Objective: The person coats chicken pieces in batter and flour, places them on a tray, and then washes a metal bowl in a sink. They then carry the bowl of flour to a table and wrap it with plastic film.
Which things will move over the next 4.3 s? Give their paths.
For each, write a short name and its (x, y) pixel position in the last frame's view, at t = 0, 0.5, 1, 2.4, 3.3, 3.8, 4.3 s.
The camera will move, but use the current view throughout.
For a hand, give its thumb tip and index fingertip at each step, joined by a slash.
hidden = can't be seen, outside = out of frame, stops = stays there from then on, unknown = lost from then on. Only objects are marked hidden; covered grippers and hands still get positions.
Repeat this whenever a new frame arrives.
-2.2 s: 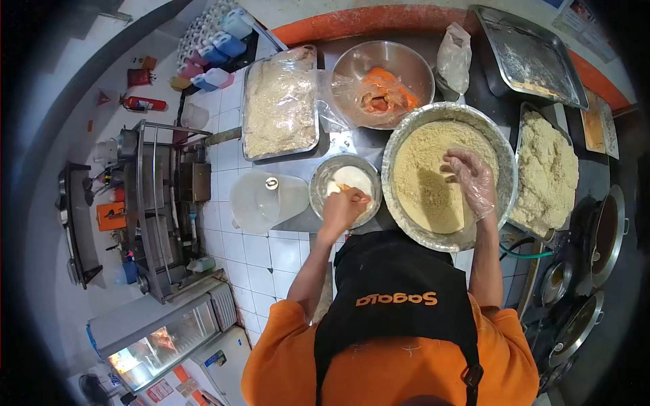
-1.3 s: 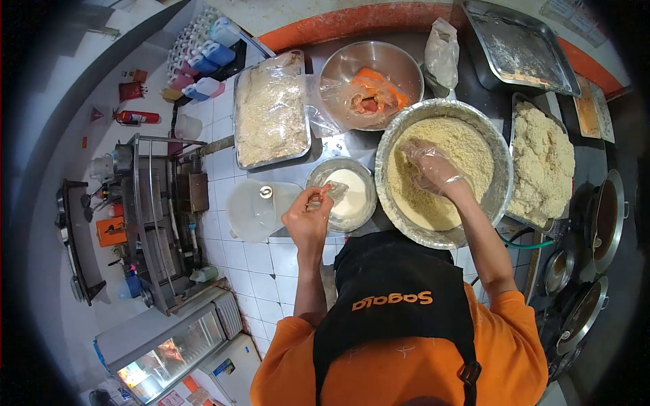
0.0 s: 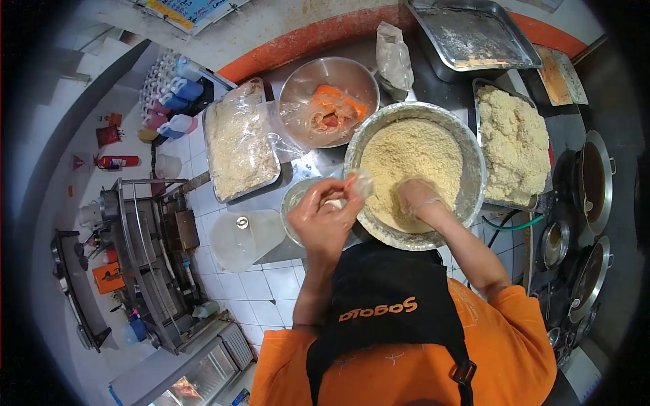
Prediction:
chicken piece: (361, 185) hidden hidden hidden hidden hidden (411, 161)
left hand: (354, 187)/(343, 183) (346, 195)/(340, 195) (328, 208)/(323, 208) (313, 223)/(309, 221) stops
right hand: (406, 202)/(405, 194) (415, 190)/(427, 183) (406, 178)/(418, 173) (411, 203)/(426, 190) (409, 177)/(414, 157) (410, 168)/(429, 169) (428, 151)/(439, 151)

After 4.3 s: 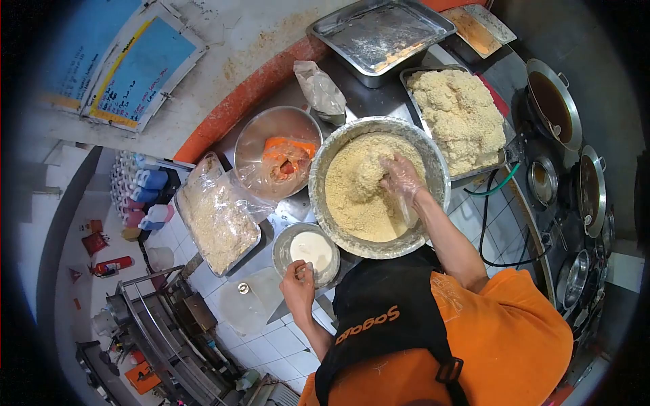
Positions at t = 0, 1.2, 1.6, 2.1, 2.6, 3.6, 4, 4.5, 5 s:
clear plastic bag of marinated chicken: (278, 164) (278, 164) (279, 159) (276, 160) (281, 161) (279, 158) (282, 161) (287, 154) (270, 166)
chicken piece: (371, 176) (470, 116) hidden hidden hidden hidden hidden hidden hidden
left hand: (308, 265)/(301, 263) (285, 218)/(280, 213) (293, 168)/(288, 153) (285, 168)/(280, 169) (294, 164)/(288, 160) (291, 148)/(282, 157) (297, 148)/(285, 157) (298, 160)/(291, 162) (297, 162)/(289, 156)
right hand: (380, 160)/(393, 155) (472, 104)/(469, 97) (488, 124)/(489, 119) (476, 163)/(477, 157) (459, 156)/(458, 150) (433, 165)/(429, 155) (427, 166)/(421, 155) (427, 159)/(423, 152) (410, 159)/(408, 153)

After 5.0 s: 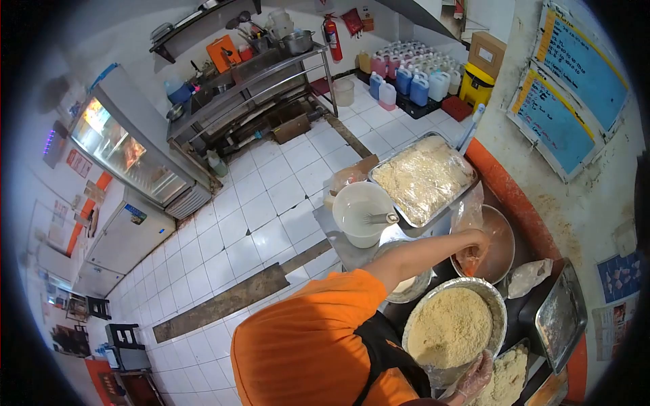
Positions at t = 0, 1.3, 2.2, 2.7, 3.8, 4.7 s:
clear plastic bag of marinated chicken: (468, 235) (463, 237) (456, 238) (452, 239) (472, 233) (464, 232)
chicken piece: hidden hidden hidden hidden (454, 255) (440, 250)
left hand: (472, 260)/(475, 252) (437, 265)/(440, 260) (427, 269)/(428, 269) (428, 259)/(430, 253) (456, 236)/(464, 237) (444, 223)/(446, 239)
right hand: (483, 357)/(485, 354) (437, 274)/(443, 262) (395, 233)/(399, 219) (423, 247)/(425, 234) (468, 254)/(475, 245) (464, 235)/(454, 239)

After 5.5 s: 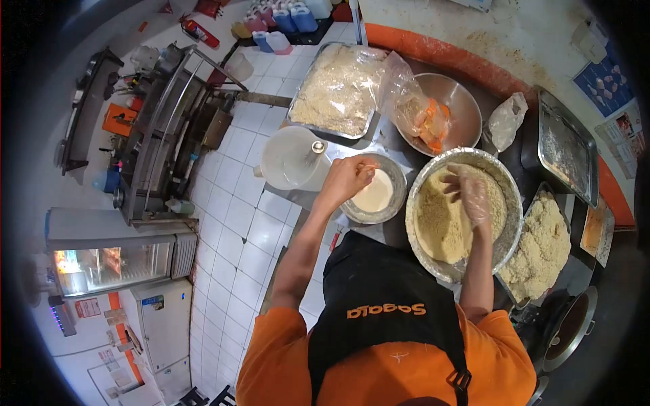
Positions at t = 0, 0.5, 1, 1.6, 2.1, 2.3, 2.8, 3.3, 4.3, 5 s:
chicken piece: (365, 170) (376, 197) (376, 188) (370, 182) (466, 196) (465, 197) hidden hidden (476, 196) (455, 194)
left hand: (370, 171)/(372, 168) (372, 196)/(375, 194) (369, 182)/(365, 181) (363, 180)/(357, 179) (454, 187)/(448, 181) (447, 200)/(445, 188) (376, 193)/(371, 189) (352, 197)/(349, 194) (363, 197)/(361, 193) (366, 194)/(363, 191)
right hand: (461, 170)/(446, 173) (490, 196)/(484, 191) (441, 210)/(447, 172) (427, 221)/(439, 183) (469, 236)/(472, 236) (467, 230)/(476, 223) (449, 219)/(463, 223) (458, 223)/(462, 199) (466, 204)/(475, 199) (441, 230)/(453, 227)

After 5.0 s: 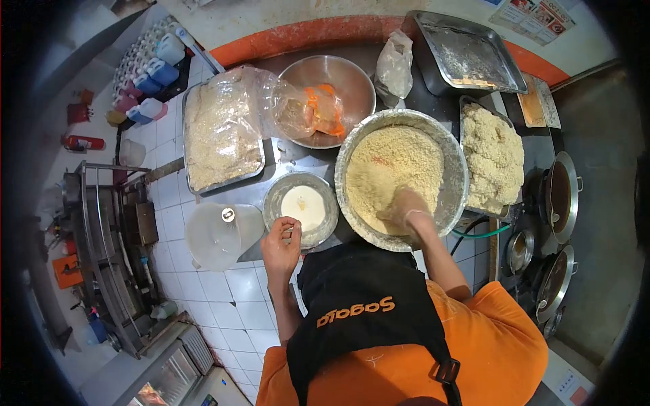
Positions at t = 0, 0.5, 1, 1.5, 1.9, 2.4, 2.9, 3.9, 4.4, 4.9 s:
chicken piece: (381, 164) hidden hidden hidden hidden (406, 161) (492, 132) hidden hidden hidden
left hand: (298, 224)/(294, 223) (302, 223)/(299, 221) (302, 224)/(298, 223) (306, 221)/(302, 220) (307, 221)/(303, 220) (308, 222)/(304, 220) (313, 221)/(309, 218) (320, 125)/(315, 120) (309, 116)/(306, 118) (309, 106)/(311, 104)
right hand: (388, 205)/(398, 195) (381, 183)/(376, 158) (391, 204)/(402, 187) (380, 184)/(380, 160) (383, 175)/(394, 169) (423, 155)/(419, 150) (503, 134)/(502, 136) (518, 158)/(527, 150) (481, 202)/(481, 192) (461, 172)/(460, 161)

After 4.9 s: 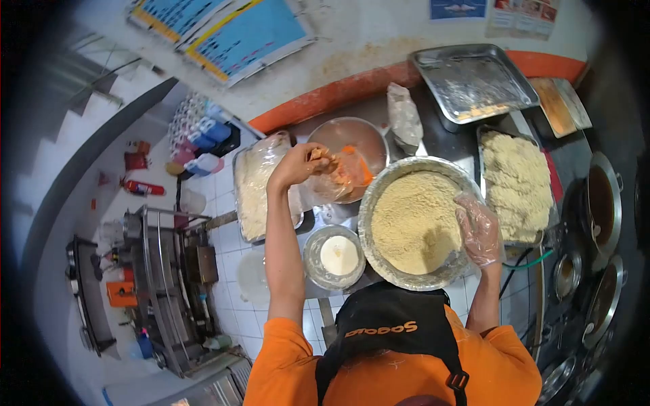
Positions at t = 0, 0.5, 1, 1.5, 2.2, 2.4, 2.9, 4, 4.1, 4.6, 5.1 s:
chicken piece: (321, 156) (333, 231) (327, 249) (333, 262) (332, 258) (321, 261) (354, 240) hidden hidden hidden hidden
left hand: (326, 170)/(328, 168) (323, 231)/(321, 221) (336, 260)/(336, 252) (324, 260)/(324, 256) (328, 257)/(322, 256) (320, 261)/(315, 261) (356, 243)/(347, 240) (335, 256)/(332, 258) (332, 258)/(330, 260) stops
right hand: (461, 212)/(460, 201) (340, 228)/(338, 218) (378, 229)/(373, 218) (410, 221)/(408, 209) (410, 228)/(406, 212) (404, 240)/(387, 211) (414, 248)/(409, 235) (409, 220)/(413, 220) (409, 224)/(402, 202) (407, 216)/(418, 207) (419, 250)/(432, 218)

